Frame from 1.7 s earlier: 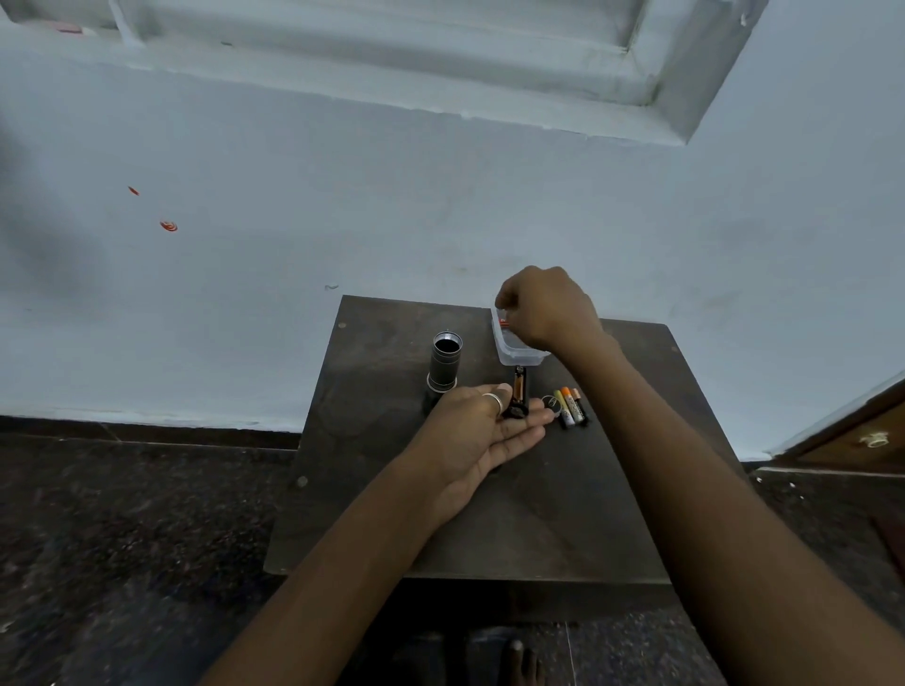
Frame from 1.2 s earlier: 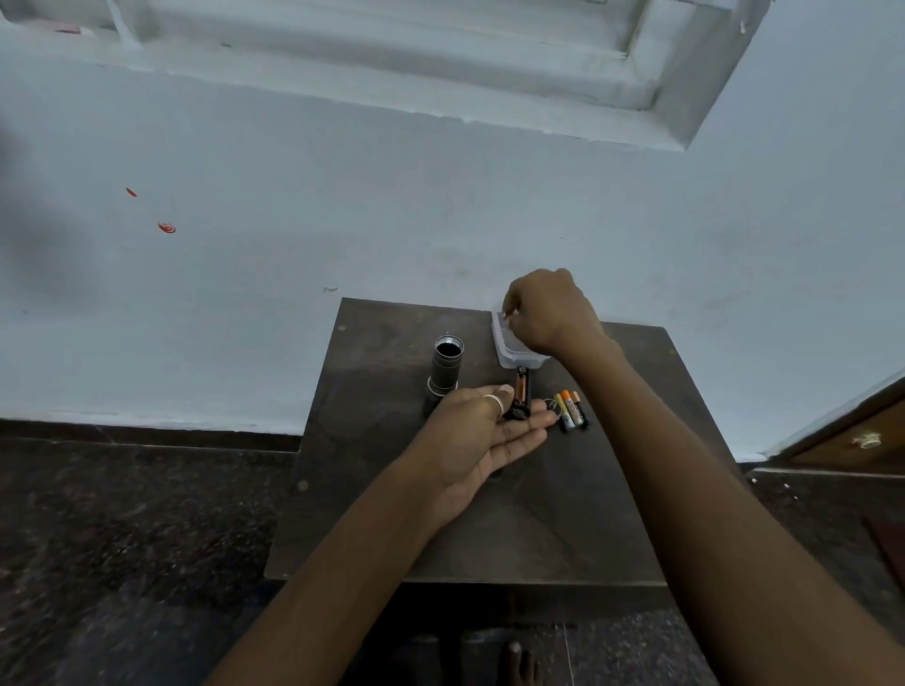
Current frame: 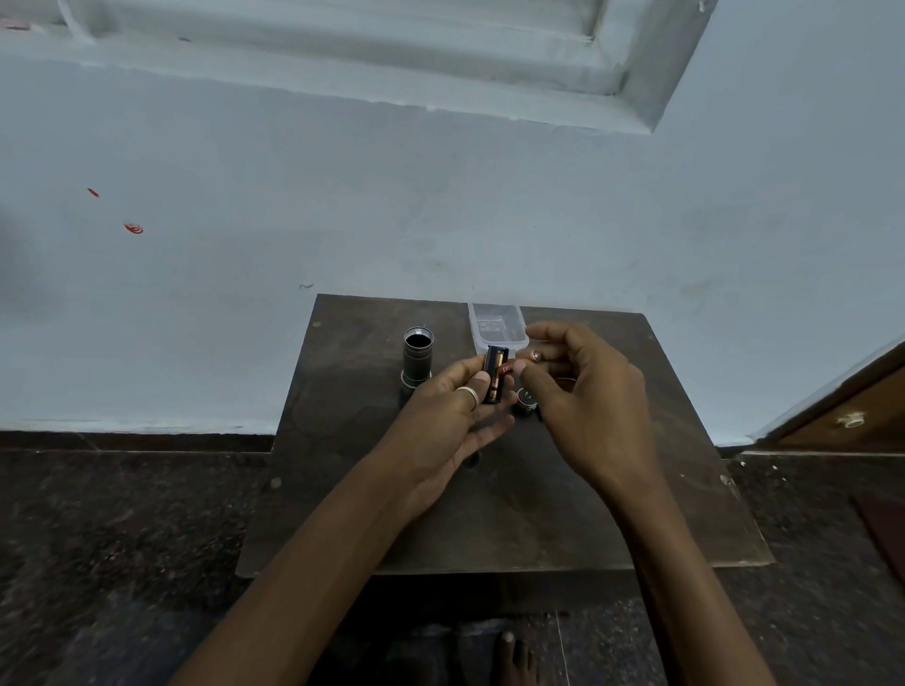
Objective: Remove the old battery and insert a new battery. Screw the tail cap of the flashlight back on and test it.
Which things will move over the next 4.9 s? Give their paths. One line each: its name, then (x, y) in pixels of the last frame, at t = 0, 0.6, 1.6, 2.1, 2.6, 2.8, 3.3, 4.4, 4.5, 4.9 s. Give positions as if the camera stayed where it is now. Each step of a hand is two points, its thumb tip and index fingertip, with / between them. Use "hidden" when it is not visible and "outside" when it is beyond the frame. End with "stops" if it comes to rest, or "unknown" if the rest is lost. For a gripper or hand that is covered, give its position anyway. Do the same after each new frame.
silver flashlight body: (416, 362) (416, 362) (416, 362) (416, 362) (416, 362) (418, 362) (446, 352) (464, 369) (460, 366) (453, 361)
black battery holder: (493, 375) (493, 371) (491, 365) (505, 360) (512, 351) (519, 348) (553, 344) hidden hidden hidden
red battery: (515, 365) (503, 361) (495, 361) hidden hidden hidden hidden hidden hidden hidden
left hand: (486, 378)/(510, 356) (486, 379)/(509, 362) (498, 376)/(510, 359) (502, 390)/(508, 346) (453, 358)/(404, 306) (452, 379)/(404, 327) (455, 364)/(453, 334) (475, 386)/(469, 348) (472, 383)/(464, 348) (461, 381)/(455, 342)
right hand: (523, 363)/(524, 332) (501, 368)/(503, 351) (508, 395)/(499, 338) (496, 369)/(510, 352) (508, 358)/(524, 336) (527, 343)/(549, 322) (560, 342)/(553, 334) (515, 334)/(529, 329) (534, 330)/(539, 326) (535, 395)/(536, 369)

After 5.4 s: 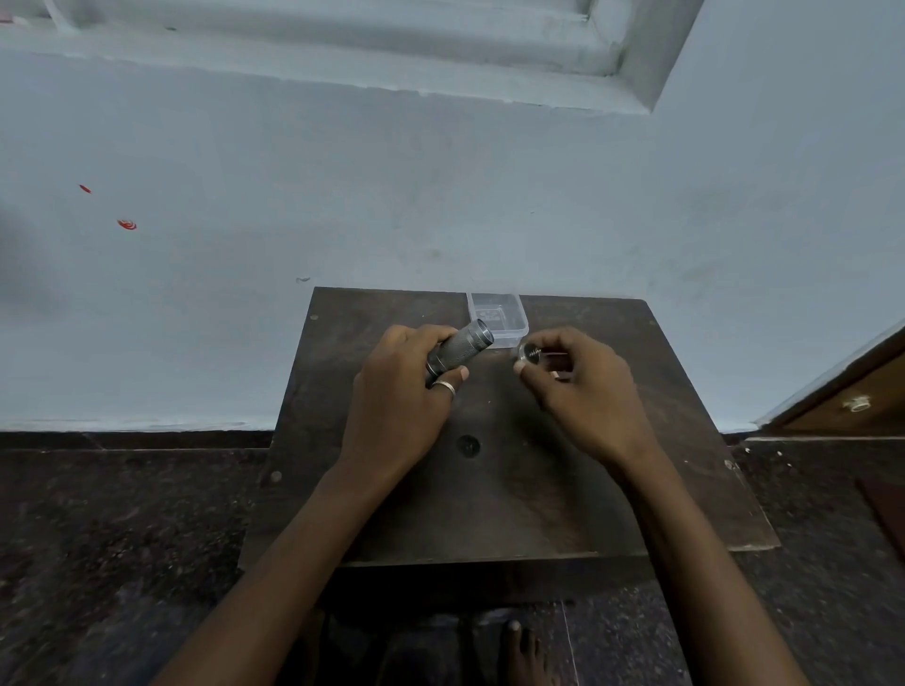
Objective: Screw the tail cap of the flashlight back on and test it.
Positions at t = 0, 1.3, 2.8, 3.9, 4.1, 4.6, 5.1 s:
silver flashlight body: (454, 351) (457, 360) (471, 371) (458, 367) stops
flashlight tail cap: (529, 354) (502, 349) (514, 371) (498, 364) (497, 364) (500, 365) (491, 368)
left hand: (462, 368)/(456, 329) (455, 376)/(458, 338) (464, 386)/(479, 347) (453, 380)/(465, 341) stops
right hand: (523, 364)/(526, 348) (506, 366)/(505, 331) (523, 318)/(524, 410) (492, 370)/(490, 358) (496, 363)/(493, 357) (507, 330)/(506, 381) (491, 354)/(494, 384)

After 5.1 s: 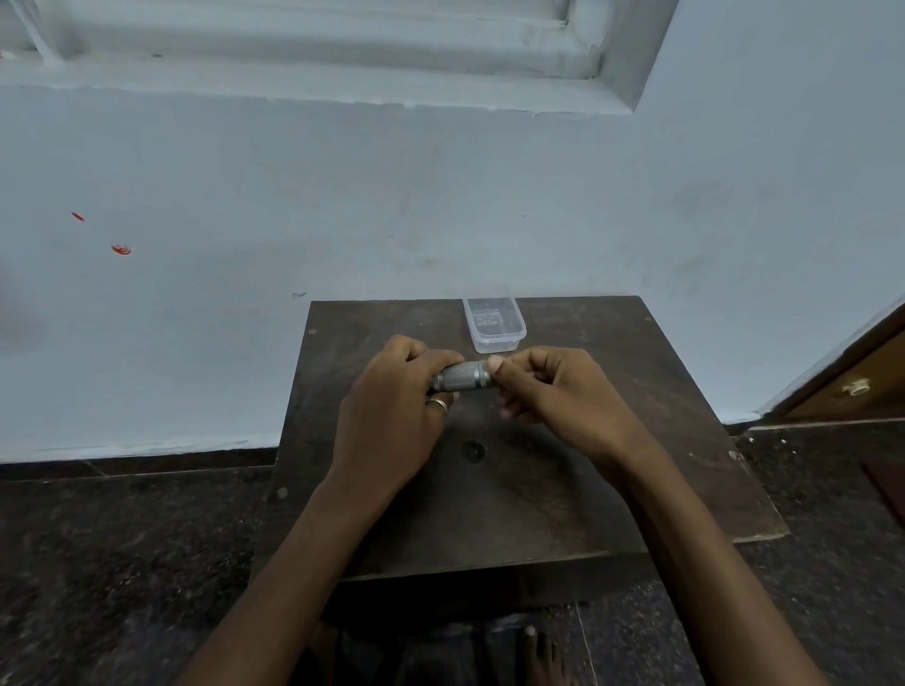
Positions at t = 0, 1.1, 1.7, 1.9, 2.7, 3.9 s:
silver flashlight body: (455, 378) (447, 367) (442, 356) stops
flashlight tail cap: (492, 372) (495, 363) (494, 353) (495, 356) (499, 363) (496, 355)
left hand: (451, 391)/(463, 352) (424, 336)/(430, 355) (411, 333)/(414, 337) (414, 335)/(417, 337) (420, 337)/(426, 337) (413, 334)/(419, 337)
right hand: (490, 358)/(496, 388) (495, 360)/(489, 368) (494, 371)/(491, 345) (494, 352)/(496, 375) (499, 338)/(504, 395) (489, 361)/(486, 352)

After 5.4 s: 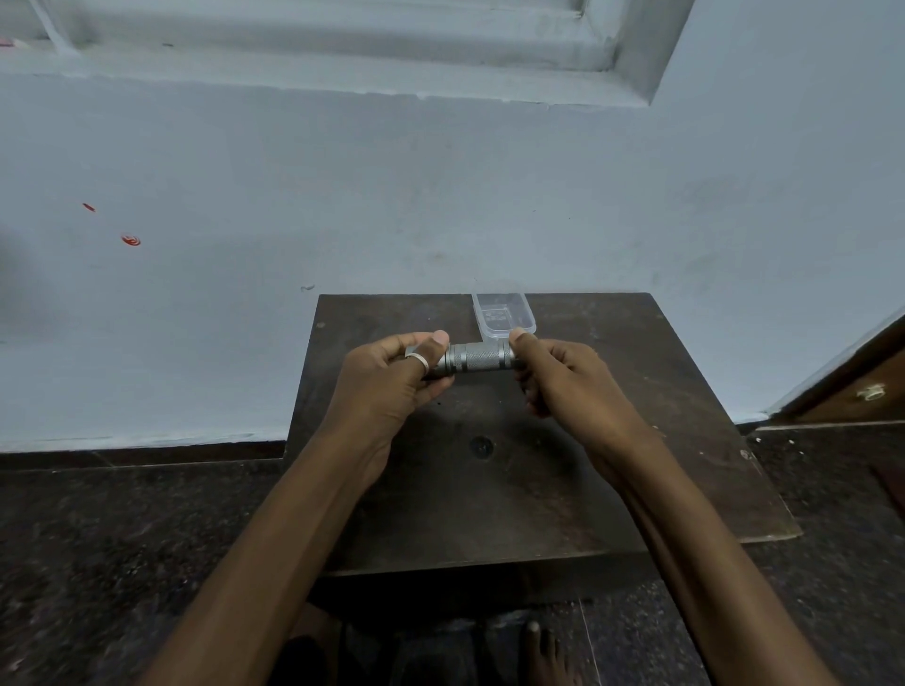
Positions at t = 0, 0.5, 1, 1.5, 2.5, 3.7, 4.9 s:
silver flashlight body: (465, 358) (470, 348) (492, 345) (496, 345) (529, 336) (555, 330) (541, 325)
flashlight tail cap: (512, 354) (532, 338) (553, 322) (551, 325) (584, 322) (614, 317) (600, 309)
left hand: (442, 334)/(444, 339) (444, 323)/(449, 327) (455, 329)/(466, 347) (460, 333)/(464, 347) (343, 281)/(395, 313) (317, 270)/(416, 296) (304, 262)/(410, 284)
right hand: (515, 326)/(523, 389) (512, 319)/(511, 332) (539, 301)/(558, 312) (527, 308)/(550, 320) (553, 304)/(584, 314) (585, 298)/(606, 307) (575, 292)/(599, 304)

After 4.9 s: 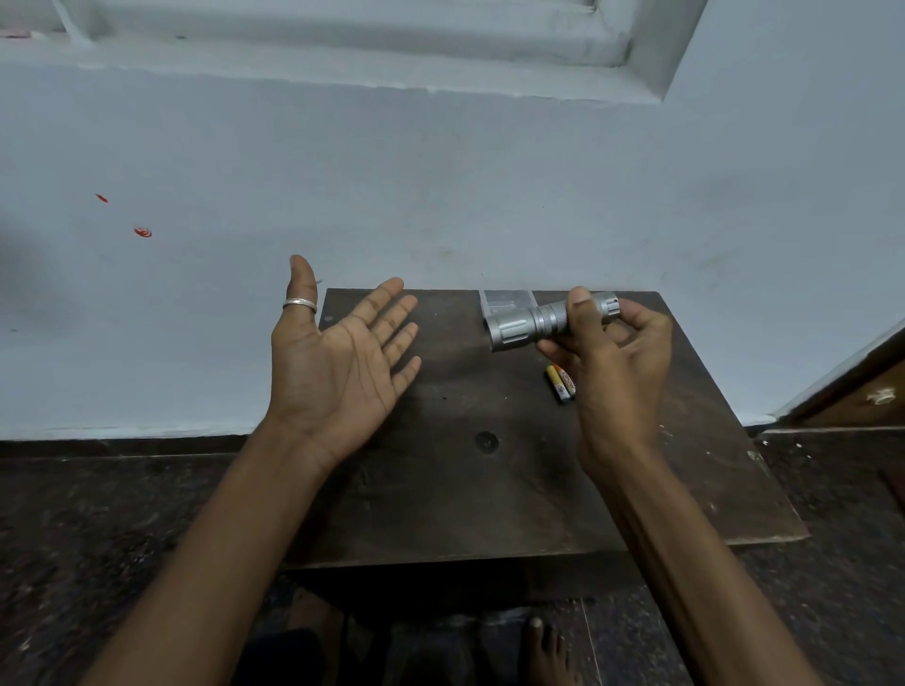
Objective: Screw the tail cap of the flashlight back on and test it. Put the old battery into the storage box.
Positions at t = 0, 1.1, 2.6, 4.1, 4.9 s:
silver flashlight body: (549, 321) (536, 328) (543, 308) (474, 337) (378, 259)
flashlight tail cap: (608, 306) (589, 300) (603, 287) (520, 300) (380, 233)
left hand: (314, 254)/(418, 279) (328, 255)/(408, 282) (325, 261)/(400, 288) (488, 371)/(486, 311) (362, 298)/(371, 272)
right hand: (583, 288)/(607, 300) (557, 293)/(609, 277) (575, 280)/(608, 285) (490, 308)/(540, 285) (364, 282)/(374, 276)

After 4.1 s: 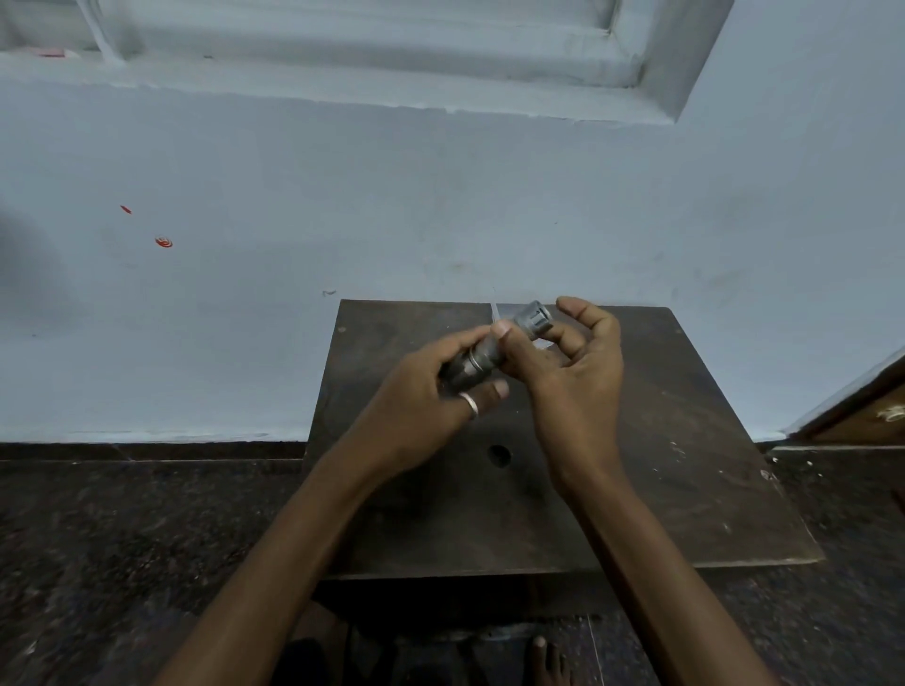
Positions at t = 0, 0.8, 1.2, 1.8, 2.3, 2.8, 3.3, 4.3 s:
silver flashlight body: (489, 352) (394, 272) (368, 269) (368, 276) stops
flashlight tail cap: (536, 317) (397, 248) (363, 245) stops
yellow and silver battery: (569, 398) (569, 398) (569, 398) (569, 398) (569, 403) (529, 325) (513, 326) (508, 311)
pair of orange-tipped batteries: (581, 394) (581, 394) (581, 394) (581, 394) (581, 386) (566, 383) (537, 314) (515, 321)
left hand: (503, 386)/(501, 326) (377, 311)/(387, 285) (360, 303)/(365, 287) (544, 385)/(566, 360) (563, 396)/(559, 392) (515, 318)/(520, 312) (509, 297)/(515, 278) (491, 296)/(495, 295)
right hand: (506, 324)/(555, 302) (380, 295)/(389, 289) (358, 291)/(373, 286) (585, 364)/(591, 382) (583, 395)/(588, 400) (581, 379)/(586, 374) (553, 310)/(545, 296) (532, 309)/(527, 297)

